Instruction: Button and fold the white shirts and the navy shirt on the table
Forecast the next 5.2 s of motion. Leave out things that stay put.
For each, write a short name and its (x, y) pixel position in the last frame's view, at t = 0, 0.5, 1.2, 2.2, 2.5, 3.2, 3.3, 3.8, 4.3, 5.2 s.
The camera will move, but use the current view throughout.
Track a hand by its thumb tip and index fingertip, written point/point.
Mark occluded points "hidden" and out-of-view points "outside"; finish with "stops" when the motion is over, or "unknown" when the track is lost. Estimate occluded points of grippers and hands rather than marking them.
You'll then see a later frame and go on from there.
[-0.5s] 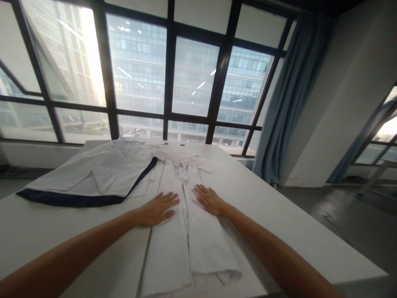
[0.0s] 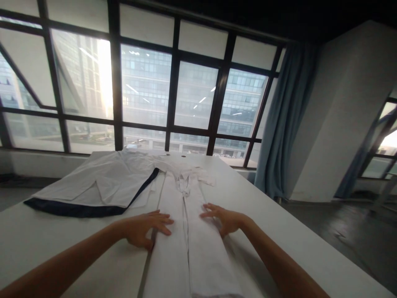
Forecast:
white shirt, folded: (186, 230) (190, 204) (181, 214) (182, 216) (183, 201) (180, 206) (185, 222) (183, 217) (184, 218) (186, 212)
left hand: (156, 246)/(170, 235) (165, 199)/(163, 214) unknown
right hand: (218, 237)/(200, 217) (211, 201)/(208, 212) (193, 187)/(197, 188) (191, 198)/(195, 192) (190, 193)/(193, 188) (187, 218)/(187, 208) (193, 210)/(193, 212) (195, 187)/(197, 191) (198, 188)/(197, 184) (184, 196)/(187, 189)

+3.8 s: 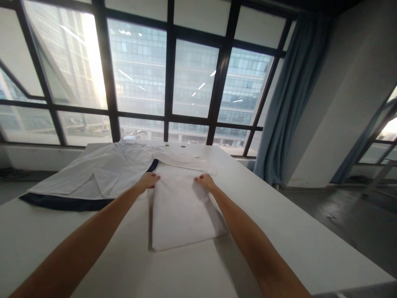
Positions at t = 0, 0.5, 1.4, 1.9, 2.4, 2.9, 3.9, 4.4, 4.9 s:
white shirt, folded: (184, 207) (185, 208) (187, 203) (180, 202) (181, 201) (196, 197) (251, 182) (254, 179) (250, 176)
right hand: (195, 178)/(198, 182) (198, 179)/(198, 174) (185, 187)/(187, 180) (185, 203)/(187, 192) (190, 202)/(189, 190) (195, 213)/(191, 197) (246, 190)/(246, 185) (236, 171)/(232, 172) unknown

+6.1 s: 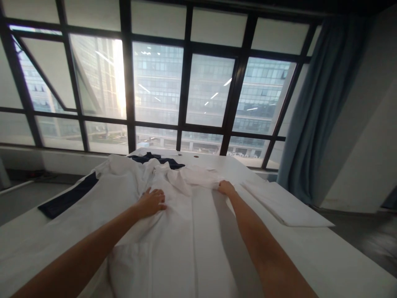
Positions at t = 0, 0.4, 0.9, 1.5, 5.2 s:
white long-sleeved button shirt: (149, 223) (179, 231) (197, 249) (193, 257) (199, 257)
left hand: (167, 206)/(165, 202) (189, 196)/(184, 200) (199, 200)/(199, 197) (176, 206)/(177, 197) (172, 210)/(171, 201)
right hand: (220, 188)/(220, 188) (251, 168)/(250, 166) unknown

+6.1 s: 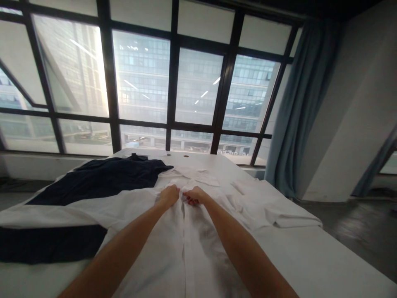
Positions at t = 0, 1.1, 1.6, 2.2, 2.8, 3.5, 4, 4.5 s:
right hand: (184, 194)/(187, 199) (190, 193)/(187, 191) (187, 193)/(187, 192) (186, 194)/(184, 194) stops

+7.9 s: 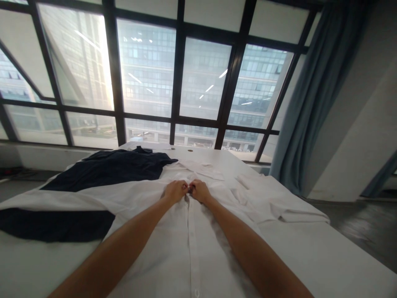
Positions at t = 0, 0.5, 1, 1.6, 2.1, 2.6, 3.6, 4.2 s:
left hand: (188, 188)/(188, 188) (188, 188)/(186, 188) (187, 188)/(187, 188) (187, 186)/(187, 184) (176, 185)/(183, 172) (176, 185)/(182, 180) (175, 183)/(176, 173) (179, 175)/(179, 178)
right hand: (191, 187)/(189, 188) (191, 188)/(189, 189) (191, 186)/(188, 188) (193, 187)/(191, 186) (201, 185)/(197, 170) (205, 184)/(193, 171) (200, 181)/(197, 174) (201, 178)/(199, 175)

